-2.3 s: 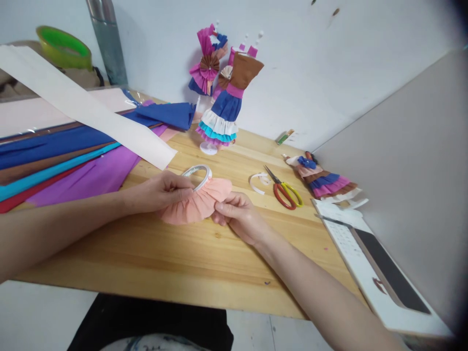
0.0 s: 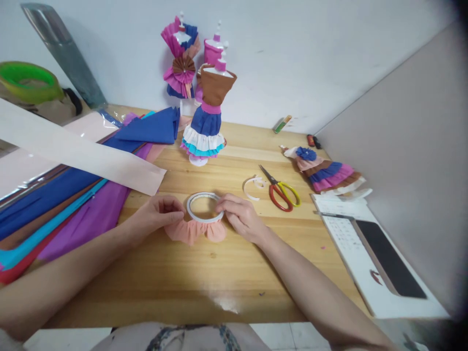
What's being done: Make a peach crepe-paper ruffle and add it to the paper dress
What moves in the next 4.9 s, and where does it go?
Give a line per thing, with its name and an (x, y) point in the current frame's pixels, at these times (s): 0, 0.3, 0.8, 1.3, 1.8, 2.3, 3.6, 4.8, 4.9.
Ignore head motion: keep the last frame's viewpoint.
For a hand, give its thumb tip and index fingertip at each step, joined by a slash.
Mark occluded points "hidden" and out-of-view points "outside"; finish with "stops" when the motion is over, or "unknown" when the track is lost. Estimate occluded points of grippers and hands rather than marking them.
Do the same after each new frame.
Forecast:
peach crepe-paper ruffle: (195, 231) (194, 229) (198, 217) (208, 173) (202, 164) (199, 144) (202, 138) (205, 137) (205, 137)
white tape roll: (205, 207) (205, 205) (214, 192) (244, 150) (248, 150) (242, 135) (244, 129) hidden hidden
left hand: (189, 214)/(183, 218) (184, 218)/(182, 216) (182, 205)/(172, 213) (192, 158)/(184, 163) (188, 149)/(179, 152) (182, 131)/(174, 135) (185, 125)/(180, 127) (189, 115)/(189, 118) (189, 115)/(189, 118)
right hand: (226, 208)/(215, 216) (227, 209)/(215, 215) (234, 203)/(222, 204) (252, 161)/(237, 162) (245, 155)/(248, 155) (237, 137)/(239, 139) (238, 131)/(240, 133) (232, 116)/(234, 117) (232, 117)/(235, 118)

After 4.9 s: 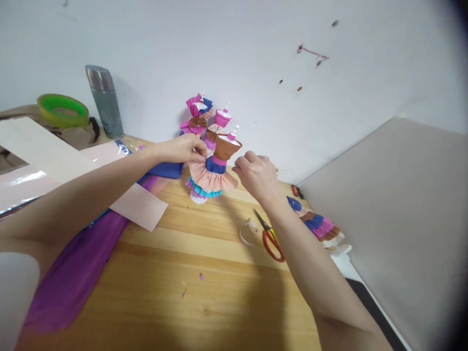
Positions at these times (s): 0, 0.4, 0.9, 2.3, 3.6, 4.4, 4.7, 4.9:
peach crepe-paper ruffle: (212, 179) (211, 178) (211, 179) (216, 191) (192, 255) (199, 259) (187, 259) (189, 262)
white tape roll: hidden hidden hidden (239, 181) (235, 233) (235, 235) (228, 235) (227, 232)
left hand: (202, 161)/(201, 163) (199, 163)/(195, 164) (201, 164)/(197, 165) (196, 188)/(198, 193) (177, 247)/(168, 257) (180, 251)/(166, 260) (174, 254)/(159, 260) (175, 257)/(157, 267)
right hand: (236, 167)/(238, 167) (237, 167)/(238, 170) (233, 167)/(234, 169) (234, 185)/(234, 190) (236, 232)/(233, 228) (248, 226)/(230, 232) (240, 222)/(228, 228) (238, 228)/(231, 226)

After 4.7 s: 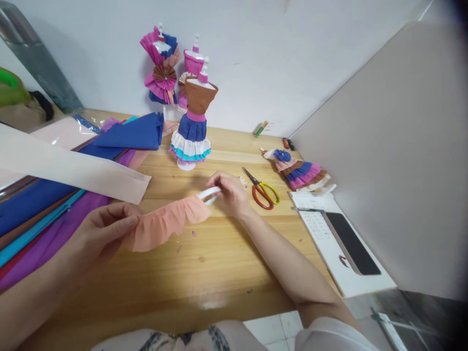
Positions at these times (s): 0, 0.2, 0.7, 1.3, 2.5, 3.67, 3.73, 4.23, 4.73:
peach crepe-paper ruffle: (168, 222) (170, 225) (181, 221) (203, 234) (200, 247) (205, 255) (205, 256) (212, 260) (200, 244)
white tape roll: (210, 195) (210, 192) (217, 195) (210, 211) (211, 208) (204, 227) (204, 228) (204, 230) (189, 225)
left hand: (150, 220)/(139, 229) (151, 222)/(137, 234) (154, 216)/(145, 227) (173, 228)/(170, 238) (174, 252)/(167, 268) (180, 242)/(178, 250) (181, 244)/(178, 250) (185, 245)/(179, 232) (175, 247)/(182, 259)
right hand: (220, 180)/(211, 189) (220, 186)/(213, 186) (225, 191)/(222, 187) (211, 198)/(219, 203) (221, 186)/(228, 199) (207, 198)/(218, 209) (207, 198)/(218, 209) (205, 202)/(213, 212) (183, 211)/(178, 213)

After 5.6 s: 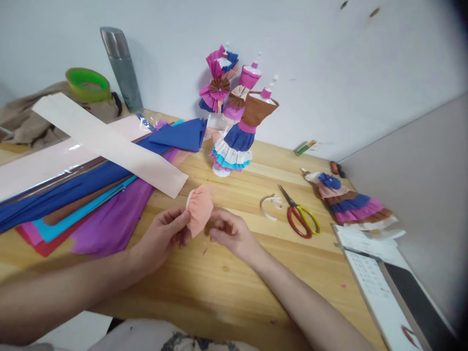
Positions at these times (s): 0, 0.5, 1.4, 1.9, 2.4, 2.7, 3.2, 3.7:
peach crepe-paper ruffle: (200, 209) (203, 208) (196, 207) (188, 198) (188, 199) (184, 192) (185, 191) (187, 194)
white tape roll: (189, 206) (192, 217) (207, 221) (193, 217) (190, 219) (183, 208) stops
red and yellow scissors: (298, 213) (298, 213) (298, 213) (293, 208) (307, 206) (248, 238) (230, 239) hidden
left hand: (195, 212)/(188, 228) (199, 219)/(195, 230) (193, 216)/(189, 224) (182, 204)/(178, 214) (184, 206)/(182, 213) (181, 204)/(179, 206) (181, 205)/(180, 207) (182, 203)/(181, 211)
right hand: (207, 232)/(202, 221) (193, 240)/(183, 250) (221, 225)/(211, 209) (295, 209)/(295, 200) (303, 206)/(308, 197) (269, 255)/(233, 222) (215, 223)/(210, 223) unknown

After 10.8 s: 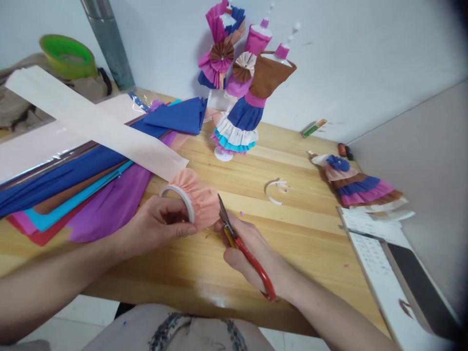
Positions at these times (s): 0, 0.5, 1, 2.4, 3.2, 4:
peach crepe-paper ruffle: (199, 198) (198, 197) (196, 192) (189, 187) (207, 204) (221, 213)
white tape roll: (177, 205) (176, 204) (173, 200) (171, 200) (186, 213) (199, 217)
red and yellow scissors: (238, 244) (241, 243) (241, 239) (249, 230) (254, 211) (257, 209)
left hand: (199, 228)/(189, 232) (197, 225)/(185, 229) (197, 218)/(187, 224) (193, 215)/(191, 213) (202, 235)/(202, 236) (208, 244)/(209, 235)
right hand: (219, 250)/(218, 236) (221, 240)/(224, 243) (218, 246)/(217, 233) (225, 231)/(227, 212) (222, 215)/(232, 207) (229, 216)/(236, 206)

